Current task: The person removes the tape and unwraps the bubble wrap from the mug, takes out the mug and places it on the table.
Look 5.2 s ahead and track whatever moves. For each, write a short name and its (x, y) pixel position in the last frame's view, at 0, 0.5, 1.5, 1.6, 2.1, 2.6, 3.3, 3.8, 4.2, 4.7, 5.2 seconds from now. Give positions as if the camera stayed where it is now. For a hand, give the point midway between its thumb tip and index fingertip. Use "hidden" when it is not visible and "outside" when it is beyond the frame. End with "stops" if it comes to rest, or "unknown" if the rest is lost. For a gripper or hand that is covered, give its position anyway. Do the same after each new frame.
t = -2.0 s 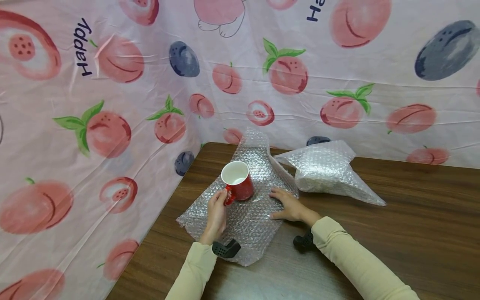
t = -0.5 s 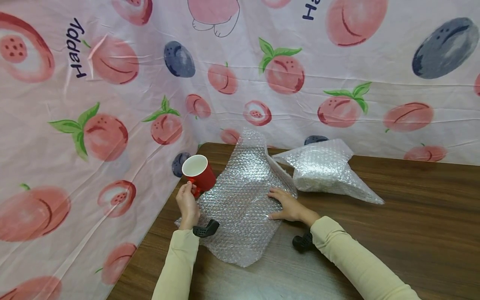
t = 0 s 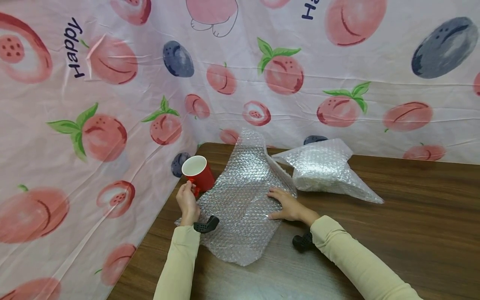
left hand: (184, 182) (182, 184) (180, 182) (185, 182) (240, 205) (250, 222) (251, 223) (247, 221) (249, 207) (275, 177) (288, 171)

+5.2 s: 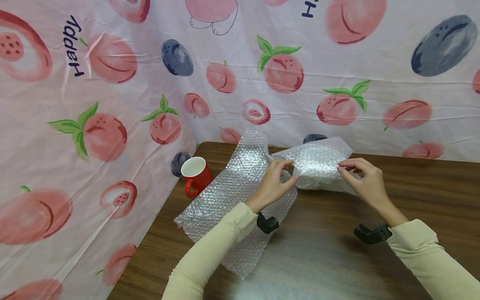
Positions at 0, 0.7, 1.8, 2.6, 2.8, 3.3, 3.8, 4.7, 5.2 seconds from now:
bubble-wrapped bundle: (323, 165) (323, 166) (323, 167) (323, 168) (324, 169) (327, 170) (331, 169) (333, 161) (309, 163)
left hand: (288, 169) (292, 169) (293, 167) (295, 167) (296, 168) (299, 171) (302, 168) (300, 162) (274, 166)
right hand: (331, 167) (337, 163) (334, 163) (333, 171) (332, 171) (336, 165) (344, 162) (353, 164) (328, 167)

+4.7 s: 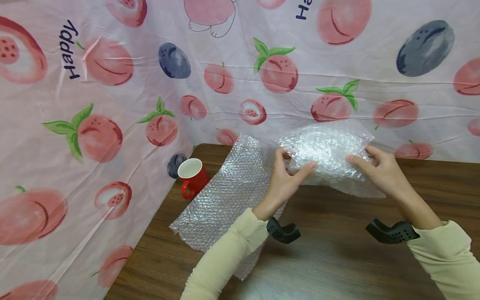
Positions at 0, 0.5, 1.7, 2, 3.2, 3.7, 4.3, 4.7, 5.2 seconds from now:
bubble-wrapped bundle: (328, 158) (304, 161) (257, 171) (254, 170) (254, 173) stops
left hand: (296, 159) (271, 164) (231, 174) (229, 174) (230, 177) (227, 176) stops
right hand: (347, 160) (322, 164) (267, 165) (264, 164) (263, 174) (264, 167) (265, 167) (267, 162) (255, 163)

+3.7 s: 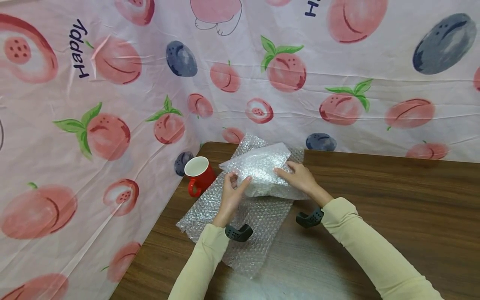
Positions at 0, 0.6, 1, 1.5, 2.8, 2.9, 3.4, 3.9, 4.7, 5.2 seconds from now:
left hand: (235, 174) (234, 175) (234, 176) (234, 177) (230, 181) (230, 185) (248, 195) (250, 191) stops
right hand: (272, 165) (273, 165) (275, 160) (263, 161) (258, 168) stops

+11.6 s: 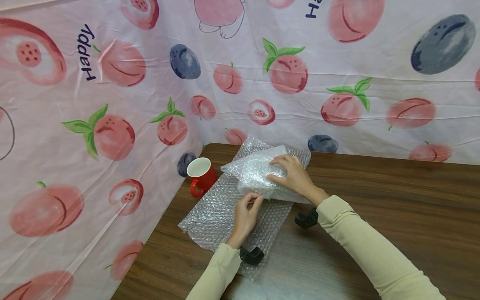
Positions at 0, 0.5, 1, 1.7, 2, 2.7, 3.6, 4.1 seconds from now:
left hand: (254, 196) (251, 197) (238, 191) (234, 182) (238, 180) (240, 181) (242, 179) (243, 178)
right hand: (260, 171) (259, 171) (259, 171) (259, 171) (259, 172) (263, 176) (266, 164) (265, 159)

